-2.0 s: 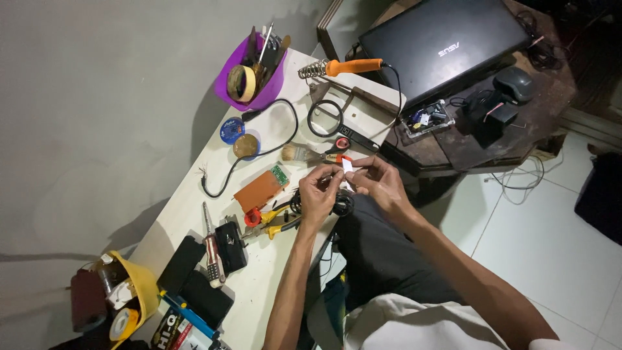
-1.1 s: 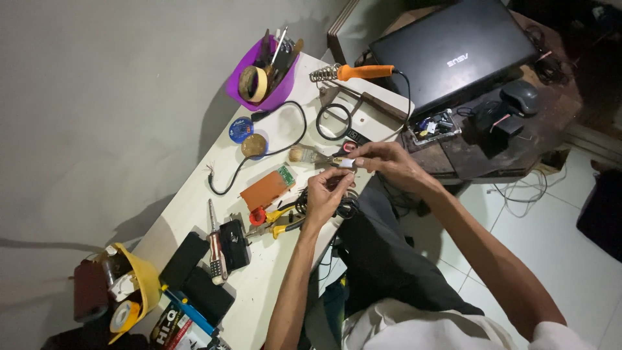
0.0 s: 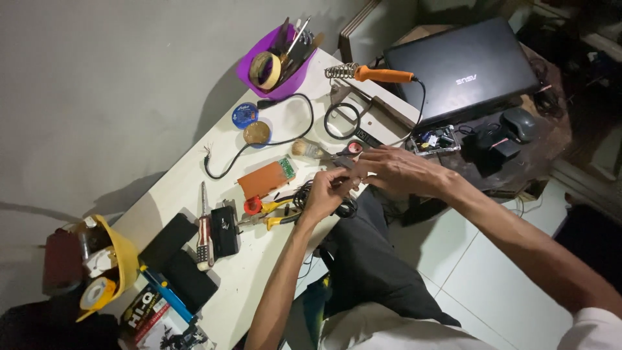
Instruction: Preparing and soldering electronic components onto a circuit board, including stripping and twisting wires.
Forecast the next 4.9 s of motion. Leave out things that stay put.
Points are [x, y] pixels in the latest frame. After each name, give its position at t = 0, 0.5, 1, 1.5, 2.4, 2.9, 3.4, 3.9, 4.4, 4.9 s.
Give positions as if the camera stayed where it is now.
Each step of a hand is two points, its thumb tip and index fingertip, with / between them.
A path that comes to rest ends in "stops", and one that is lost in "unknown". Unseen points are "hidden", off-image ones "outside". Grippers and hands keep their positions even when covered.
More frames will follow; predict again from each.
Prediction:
small metal cutter blade: [346, 162] [345, 164] [370, 159] [359, 163] [362, 171] [357, 174] [356, 173] [357, 173] [359, 175] [371, 173]
right hand: [360, 185]/[358, 179] [361, 189]/[361, 186] [368, 167]/[365, 155] [357, 171]/[361, 163] [365, 179]/[363, 173] [366, 184]/[364, 180] [362, 179]/[358, 171] [365, 180]/[358, 167] [365, 183]/[363, 164] [377, 175]/[376, 165]

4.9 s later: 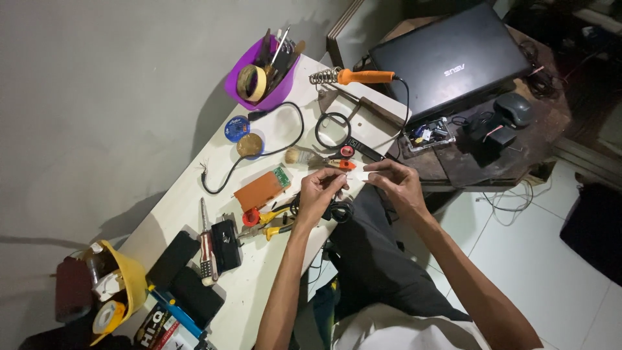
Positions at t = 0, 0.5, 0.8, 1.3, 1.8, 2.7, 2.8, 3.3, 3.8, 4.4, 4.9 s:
small metal cutter blade: [361, 176] [372, 166] [376, 167] [368, 167] [365, 169] [355, 173] [354, 174] [364, 170] [352, 177] [359, 174] [357, 178]
left hand: [346, 178]/[347, 175] [346, 179]/[346, 175] [347, 179]/[347, 175] [346, 179]/[346, 176] [346, 179]/[346, 175] [359, 186]/[349, 171] [356, 183]/[347, 172] [351, 178]/[349, 172] [354, 180]/[349, 172] [352, 178]/[350, 175] [344, 180]/[345, 174]
right hand: [367, 177]/[365, 167] [370, 176]/[372, 156] [375, 176]/[378, 167] [375, 172]/[372, 163] [373, 173]/[368, 164] [357, 180]/[357, 168] [356, 182]/[356, 168] [363, 179]/[364, 171] [356, 185]/[359, 179] [361, 182]/[363, 170] [357, 184]/[356, 178]

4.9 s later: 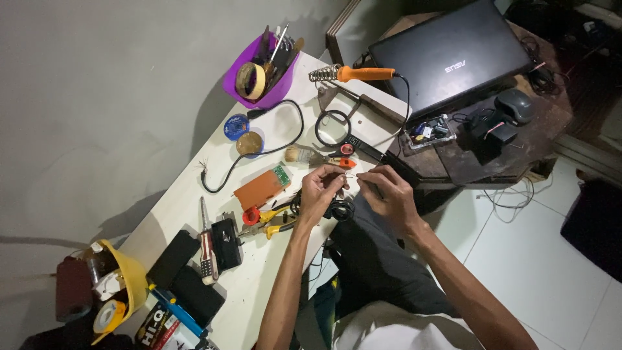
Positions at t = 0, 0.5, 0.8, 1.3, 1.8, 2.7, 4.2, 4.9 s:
small metal cutter blade: [357, 176] [362, 172] [368, 169] [358, 176] [356, 174] stops
right hand: [358, 182]/[356, 176] [363, 177]/[369, 171] [369, 174]/[374, 169] [358, 181]/[364, 179] [357, 181]/[364, 177] [357, 179]/[363, 176] [351, 184]/[352, 178] [360, 176]/[360, 175]

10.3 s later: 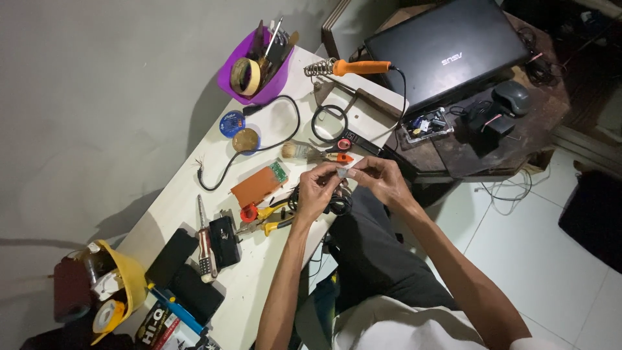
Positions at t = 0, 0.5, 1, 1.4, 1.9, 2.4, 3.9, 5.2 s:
small metal cutter blade: [344, 172] [359, 164] [349, 175] [348, 174] [348, 172] [343, 170] [342, 153] [336, 159]
right hand: [350, 170]/[350, 170] [360, 162]/[362, 163] [354, 176]/[354, 178] [351, 174]/[353, 176] [353, 170]/[352, 174] [348, 171]/[350, 172] [349, 153]/[344, 150] [351, 182]/[353, 181]

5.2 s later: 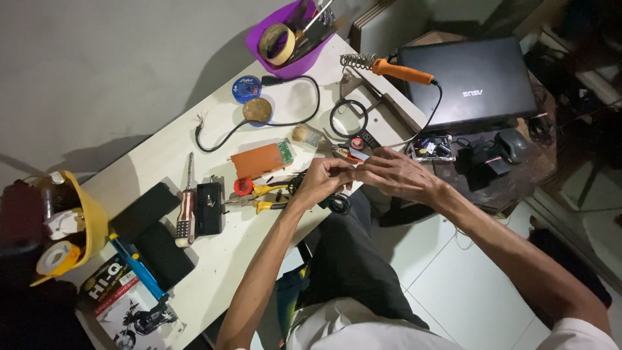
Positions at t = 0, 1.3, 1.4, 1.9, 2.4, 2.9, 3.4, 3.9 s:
small metal cutter blade: [358, 155] [356, 155] [357, 153] [361, 158] [375, 160] [363, 173] [374, 167] [364, 174]
right hand: [368, 181]/[367, 181] [365, 161]/[374, 160] [364, 160]/[373, 154] [364, 165]/[367, 157] [378, 168]/[376, 162] [367, 180]/[370, 167] [376, 170]/[377, 165] [368, 178]/[369, 175]

